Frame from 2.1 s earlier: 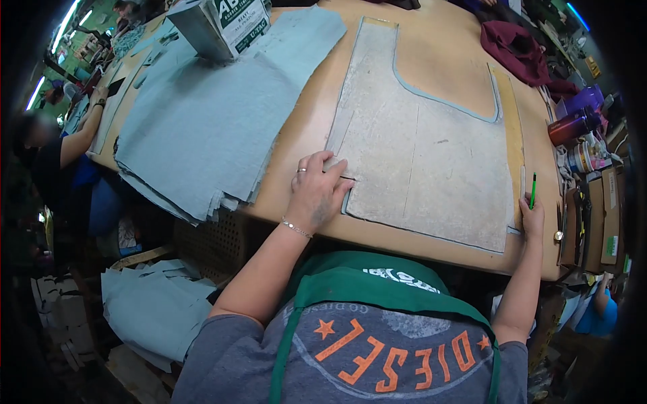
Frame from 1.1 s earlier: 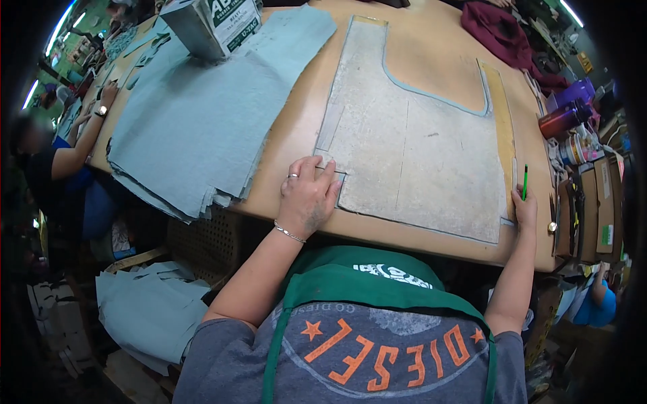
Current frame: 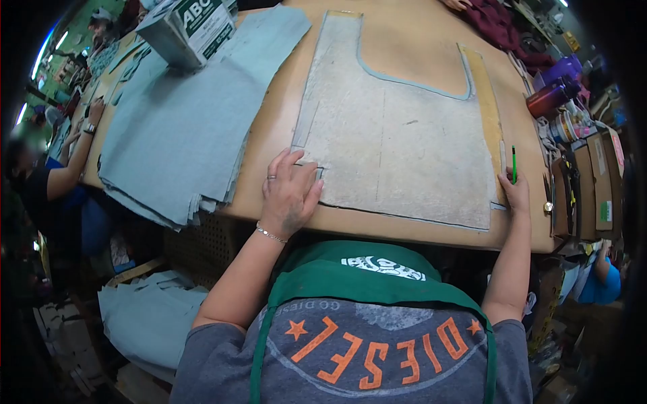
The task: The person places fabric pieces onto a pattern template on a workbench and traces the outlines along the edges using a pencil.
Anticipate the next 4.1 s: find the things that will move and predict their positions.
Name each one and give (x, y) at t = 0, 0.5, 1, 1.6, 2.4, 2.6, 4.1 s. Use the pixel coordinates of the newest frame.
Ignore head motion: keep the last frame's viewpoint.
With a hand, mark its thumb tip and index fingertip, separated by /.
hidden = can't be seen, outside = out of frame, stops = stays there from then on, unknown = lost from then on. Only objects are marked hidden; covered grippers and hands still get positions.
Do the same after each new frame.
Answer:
green pencil: (514, 165) (510, 166) (507, 167) (417, 78) (350, 68) (369, 69) (284, 107)
U-shaped pattern template with yellow tape: (394, 144) (396, 141) (398, 143) (413, 149) stops
left hand: (318, 184)/(313, 167) (327, 186)/(323, 165) (326, 186)/(322, 163) (380, 118)/(364, 92) (380, 122)/(367, 96) (378, 122)/(368, 93) (374, 119)/(365, 88)
right hand: (499, 175)/(507, 169) (497, 175)/(506, 172) (499, 178)/(508, 173) (417, 68)/(406, 81) (337, 77)/(342, 79) (354, 78)/(359, 79) (276, 128)/(285, 122)

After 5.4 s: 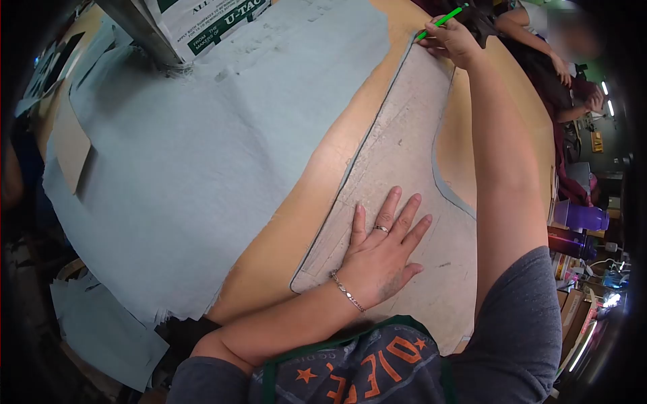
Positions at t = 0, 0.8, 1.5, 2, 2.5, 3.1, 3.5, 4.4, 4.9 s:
green pencil: (441, 22) (321, 211) (398, 102) (453, 20) (367, 169) (315, 225) (394, 120) (323, 200) (407, 95)
right hand: (427, 23)/(429, 25) (299, 241)/(307, 233) (374, 119)/(378, 114) (440, 19)/(444, 20) (341, 189)/(351, 181) (292, 263)/(300, 247) (369, 138)/(375, 129) (301, 239)/(309, 227) (380, 109)/(385, 104)

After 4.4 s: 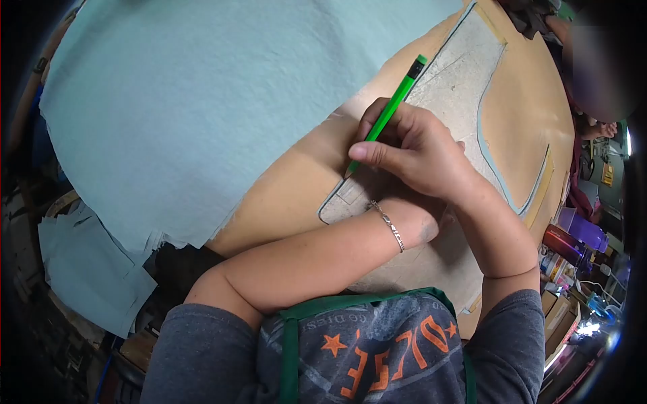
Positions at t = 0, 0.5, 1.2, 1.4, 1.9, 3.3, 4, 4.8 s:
green pencil: (387, 114) (472, 46) (549, 111) (543, 124) (546, 121) (537, 48) (526, 70) (536, 218)
left hand: (455, 206)/(460, 165) (450, 217)/(466, 173) (456, 223)/(473, 175) (457, 221)/(472, 171) (508, 66)/(502, 43) (499, 52)/(497, 35) (498, 50)/(498, 36) unknown
right hand: (353, 154)/(363, 142) (446, 50)/(448, 48) (543, 93)/(537, 94) (540, 108)/(534, 112) (542, 104)/(536, 108) (521, 35)/(520, 40) (516, 57)/(520, 62) (524, 203)/(525, 206)

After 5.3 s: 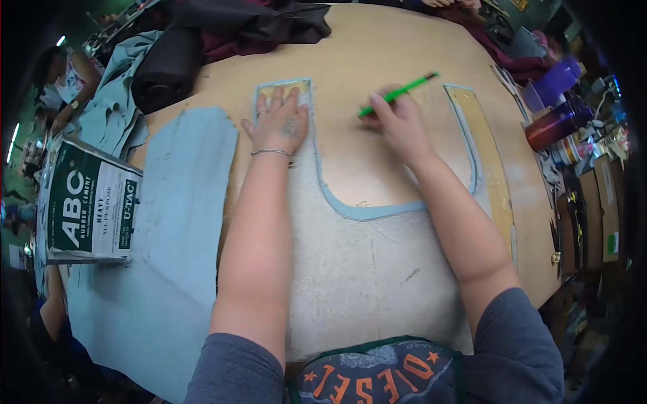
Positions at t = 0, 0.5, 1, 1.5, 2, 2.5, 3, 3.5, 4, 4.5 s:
green pencil: (397, 94) (327, 71) (404, 221) (461, 188) (469, 179) (475, 104) (489, 84) (401, 171) (483, 176) (472, 89)
left hand: (302, 109)/(292, 91) (301, 107)/(292, 90) (301, 108)/(292, 91) (323, 130)/(321, 124) (456, 281)/(464, 248) (456, 280)/(463, 246) (454, 278)/(463, 246) (455, 282)/(456, 251) (455, 283)/(461, 246) (457, 282)/(463, 246)
right hand: (374, 96)/(373, 100) (310, 81)/(317, 79) (375, 220)/(380, 215) (439, 196)/(438, 196) (455, 190)/(455, 188) (468, 113)/(470, 116) (483, 79)/(475, 83) (374, 198)/(376, 193) (458, 194)/(460, 190) (461, 107)/(463, 105)

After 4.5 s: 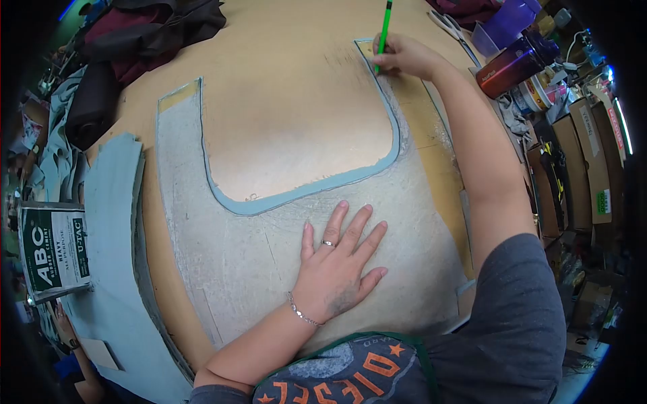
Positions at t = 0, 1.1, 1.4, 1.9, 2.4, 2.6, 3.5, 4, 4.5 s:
green pencil: (383, 36) (299, 167) (425, 112) (374, 13) (382, 17) (393, 25) (429, 32) (425, 35) (433, 42)
left hand: (382, 271)/(383, 228) (378, 274)/(374, 236) (378, 274)/(377, 231) (380, 270)/(380, 228) (388, 79)/(375, 55) (389, 80)/(374, 53) (390, 81)/(375, 55) (416, 113)/(394, 71) (414, 116)/(394, 71)
right hand: (373, 60)/(377, 57) (278, 198)/(283, 188) (401, 135)/(403, 129) (359, 28)/(362, 30) (362, 25)/(366, 26) (379, 25)/(383, 25) (412, 31)/(411, 32) (405, 40)/(409, 40) (413, 41)/(416, 43)

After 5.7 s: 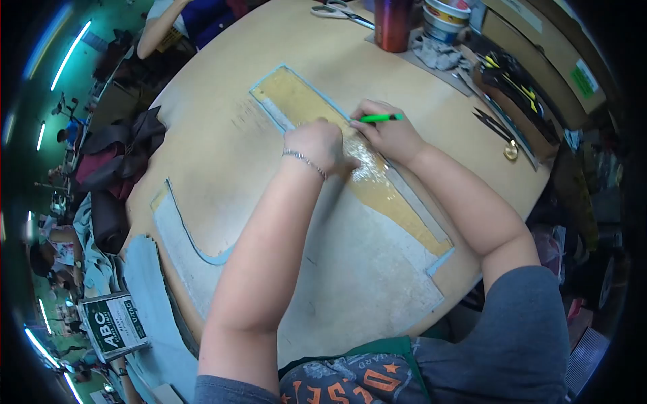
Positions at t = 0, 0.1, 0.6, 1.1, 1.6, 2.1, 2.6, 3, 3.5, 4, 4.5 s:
green pencil: (376, 119) (376, 113) (497, 220) (322, 55) (426, 167) (448, 146) (329, 59) (303, 50) (452, 214) (468, 223) (463, 244)
left hand: (346, 160)/(321, 131) (366, 186)/(329, 131) (373, 192)/(331, 135) (374, 192)/(331, 133) (369, 187)/(330, 137) (372, 188)/(344, 142) (335, 138)/(297, 98) (332, 141)/(296, 98) (331, 138)/(310, 104) (424, 284)/(416, 249) (425, 306)/(407, 250)
right hand: (353, 121)/(360, 117) (355, 123)/(362, 120) (460, 229)/(466, 224) (302, 71)/(309, 68) (398, 168)/(404, 164) (419, 156)/(420, 155) (310, 70)/(316, 68) (289, 65)/(296, 62) (425, 204)/(431, 200) (448, 239)/(454, 231) (437, 263)/(440, 256)

